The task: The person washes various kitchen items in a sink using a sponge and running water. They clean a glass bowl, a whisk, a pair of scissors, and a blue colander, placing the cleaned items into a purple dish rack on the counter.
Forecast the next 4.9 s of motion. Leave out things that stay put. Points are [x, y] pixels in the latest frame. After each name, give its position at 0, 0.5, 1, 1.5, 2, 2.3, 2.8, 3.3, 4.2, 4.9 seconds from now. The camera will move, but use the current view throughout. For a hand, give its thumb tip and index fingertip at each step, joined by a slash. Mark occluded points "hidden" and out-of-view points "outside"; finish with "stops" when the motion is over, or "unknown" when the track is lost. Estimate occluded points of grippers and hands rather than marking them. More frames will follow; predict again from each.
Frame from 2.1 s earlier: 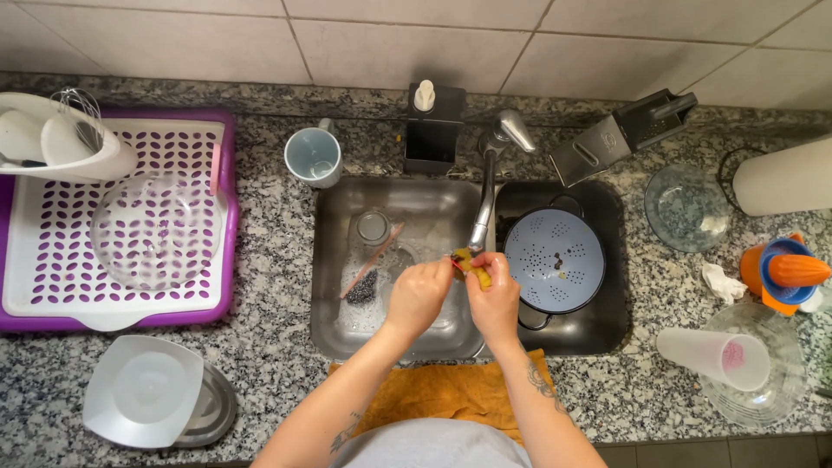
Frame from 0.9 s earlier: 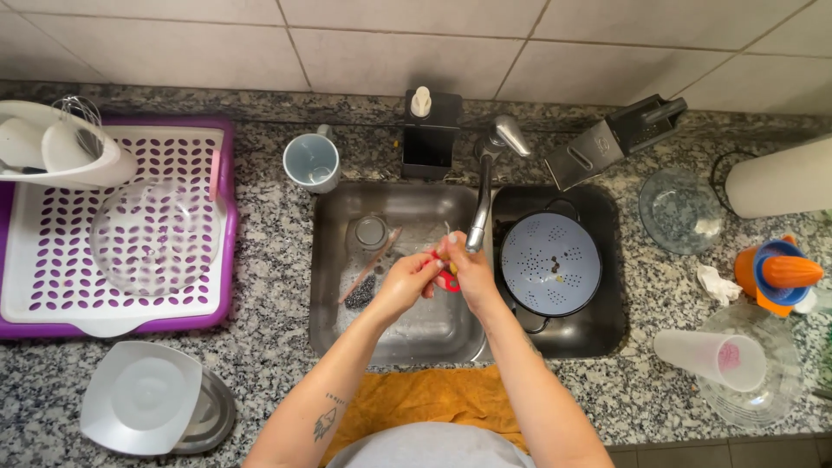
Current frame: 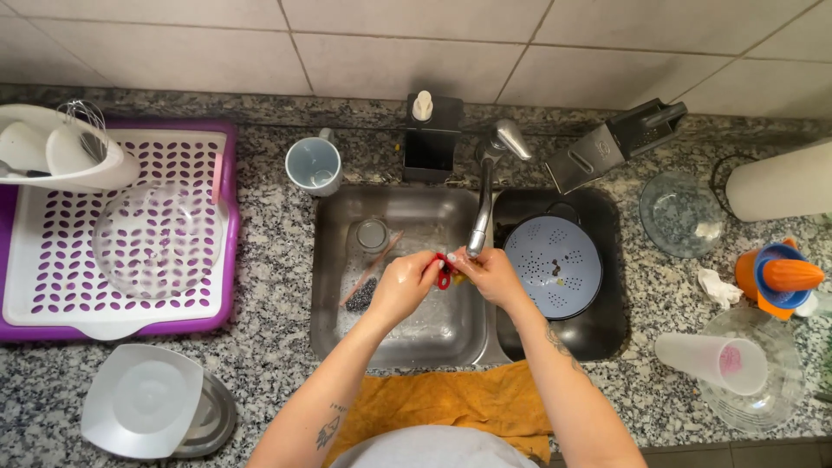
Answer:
yellow sponge: [460, 272] [471, 288] [482, 283] [461, 264] [480, 261] [476, 264] [479, 275] [479, 274] [474, 279] [486, 271]
small red peeler: [443, 272] [440, 261] [460, 266] [455, 274] [445, 267] [448, 268] [451, 266] [456, 266] stops
left hand: [439, 265]/[433, 276] [437, 255]/[428, 263] [455, 251]/[459, 248] [458, 256]/[458, 256] [438, 252]/[445, 251] [444, 255]/[449, 250] [449, 258]/[450, 253] [454, 264]/[454, 257] [460, 269]/[460, 266] [448, 260]/[452, 260]
right hand: [453, 258]/[454, 266] [464, 278]/[453, 272] [492, 253]/[477, 255] [466, 252]/[457, 245] [491, 246]/[484, 234] [468, 275]/[487, 253] [471, 278]/[484, 270] [484, 282]/[487, 265] [485, 271]/[477, 266] [487, 257]/[492, 250]

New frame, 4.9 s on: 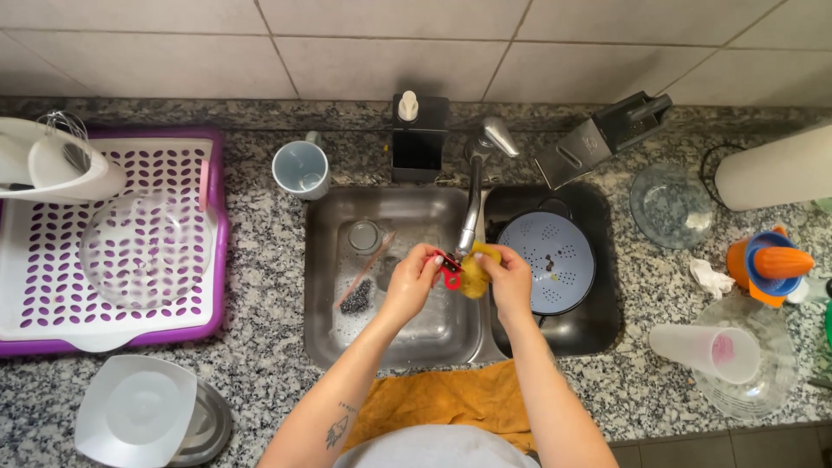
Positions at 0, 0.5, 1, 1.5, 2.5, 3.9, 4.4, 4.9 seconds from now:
yellow sponge: [477, 270] [480, 299] [478, 284] [435, 257] [427, 253] [458, 268] [443, 312] [458, 294]
small red peeler: [450, 270] [445, 272] [457, 271] [328, 277] hidden hidden hidden hidden
pink straw: [365, 270] [365, 270] [365, 270] [365, 270] [365, 270] [447, 276] [422, 235] [451, 260]
left hand: [438, 260]/[443, 260] [435, 259]/[446, 261] [446, 259]/[457, 258] [317, 282]/[329, 279] [249, 241]/[247, 231] [443, 289]/[444, 288] [436, 242]/[436, 242] [449, 273]/[456, 267]
right hand: [478, 256]/[482, 249] [491, 264]/[479, 283] [493, 267]/[481, 268] [420, 242]/[431, 227] [420, 232]/[438, 225] [452, 240]/[453, 245] [454, 277]/[437, 299] [451, 265]/[456, 263]

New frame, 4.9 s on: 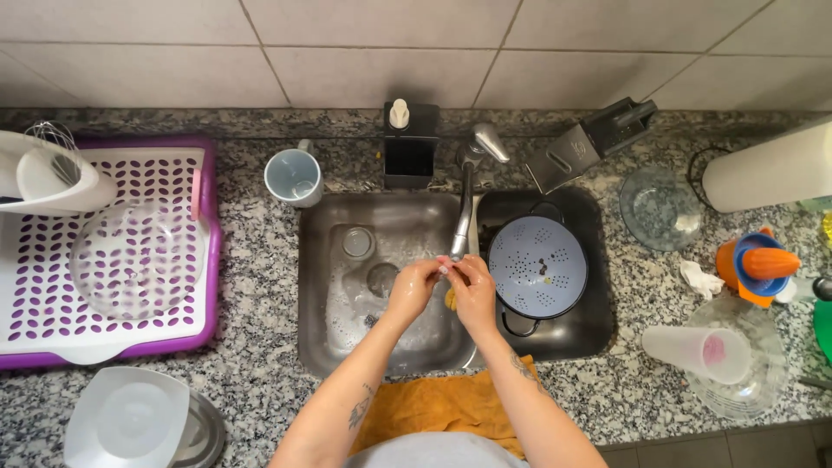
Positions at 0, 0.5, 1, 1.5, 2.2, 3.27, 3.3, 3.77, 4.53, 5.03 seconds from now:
yellow sponge: [451, 298] [449, 298] [451, 297] [496, 282] [445, 307] [448, 303] [445, 292] [427, 263] [451, 297] [422, 269]
pink straw: [445, 264] [441, 264] [443, 263] [469, 260] [438, 269] [406, 288] [403, 290] [344, 322] outside hidden
left hand: [442, 276]/[449, 270] [441, 276]/[446, 273] [445, 274]/[449, 271] [422, 275]/[424, 269] [448, 267]/[448, 260] [431, 330]/[433, 330] [429, 335]/[431, 333] [374, 377]/[376, 371] outside unknown
right hand: [443, 268]/[449, 267] [439, 266]/[444, 269] [439, 265]/[445, 266] [515, 247]/[506, 246] [433, 277]/[439, 275] [443, 272]/[440, 269] [446, 266]/[441, 266] [434, 234]/[417, 238] [455, 262]/[446, 286] [414, 247]/[411, 240]

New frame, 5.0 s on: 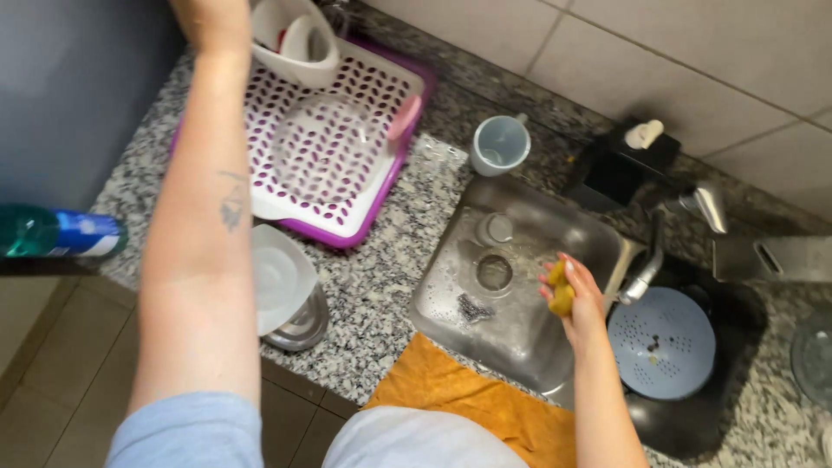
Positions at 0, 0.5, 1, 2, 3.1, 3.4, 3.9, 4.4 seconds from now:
yellow sponge: [560, 289] [577, 308] [583, 267] [599, 174] [560, 269] [581, 287] [683, 398] [651, 418]
metal box grater with black handle: [776, 257] [776, 257] [776, 257] [776, 257] [779, 368] [701, 404] [772, 235] [787, 235]
right hand: [565, 266]/[560, 256] [599, 291]/[588, 283] [672, 382]/[684, 390] [625, 155]/[628, 158] [574, 305]/[571, 295] [516, 298]/[512, 289] [671, 384]/[682, 390] [669, 402]/[664, 404]

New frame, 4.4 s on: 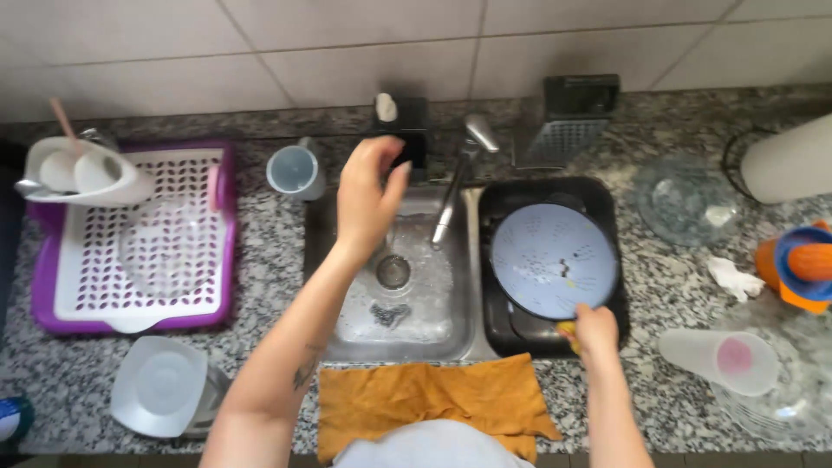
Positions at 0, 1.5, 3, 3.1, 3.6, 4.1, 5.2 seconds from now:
yellow sponge: [569, 334] [365, 253] [391, 243] [379, 240] [374, 311] [400, 285] hidden
blue colander: [554, 261] [410, 275] [380, 284] [388, 283] [379, 268] [385, 279] [317, 276]
left hand: [415, 173]/[409, 151] [364, 322]/[344, 271] [326, 317]/[320, 251] [331, 315]/[326, 251] [336, 308]/[317, 247] [342, 316]/[325, 254] [263, 328]/[238, 262]
right hand: [574, 312]/[577, 315] [370, 260]/[372, 245] [401, 256]/[397, 257] [390, 246]/[387, 246] [365, 312]/[363, 297] [399, 291]/[391, 284] [393, 323]/[396, 319]

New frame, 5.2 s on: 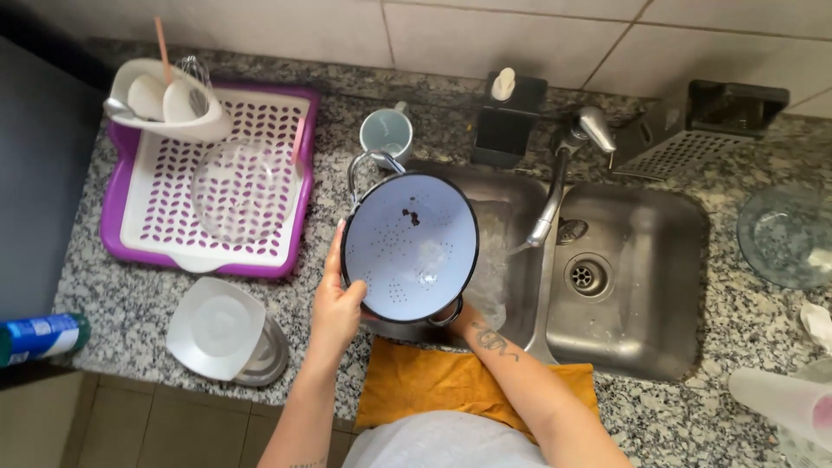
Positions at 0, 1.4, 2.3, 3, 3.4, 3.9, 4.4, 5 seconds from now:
yellow sponge: hidden [443, 237] [447, 245] [418, 247] [433, 268] [452, 297] [574, 251] [496, 221]
blue colander: [410, 247] [467, 264] [470, 271] [467, 258] [466, 272] [476, 253] [464, 273] [469, 263]
left hand: [360, 293]/[343, 221] [420, 292]/[410, 226] [420, 303]/[412, 238] [414, 290]/[405, 225] [409, 285]/[423, 217] [433, 270]/[426, 217] [469, 250]/[447, 258] [449, 219]/[458, 242]
right hand: [445, 303]/[447, 299] [452, 258]/[450, 241] [457, 262]/[452, 252] [424, 261]/[429, 242] [462, 223]/[461, 222] [464, 322]/[447, 291] [546, 249]/[572, 241] [489, 244]/[481, 226]

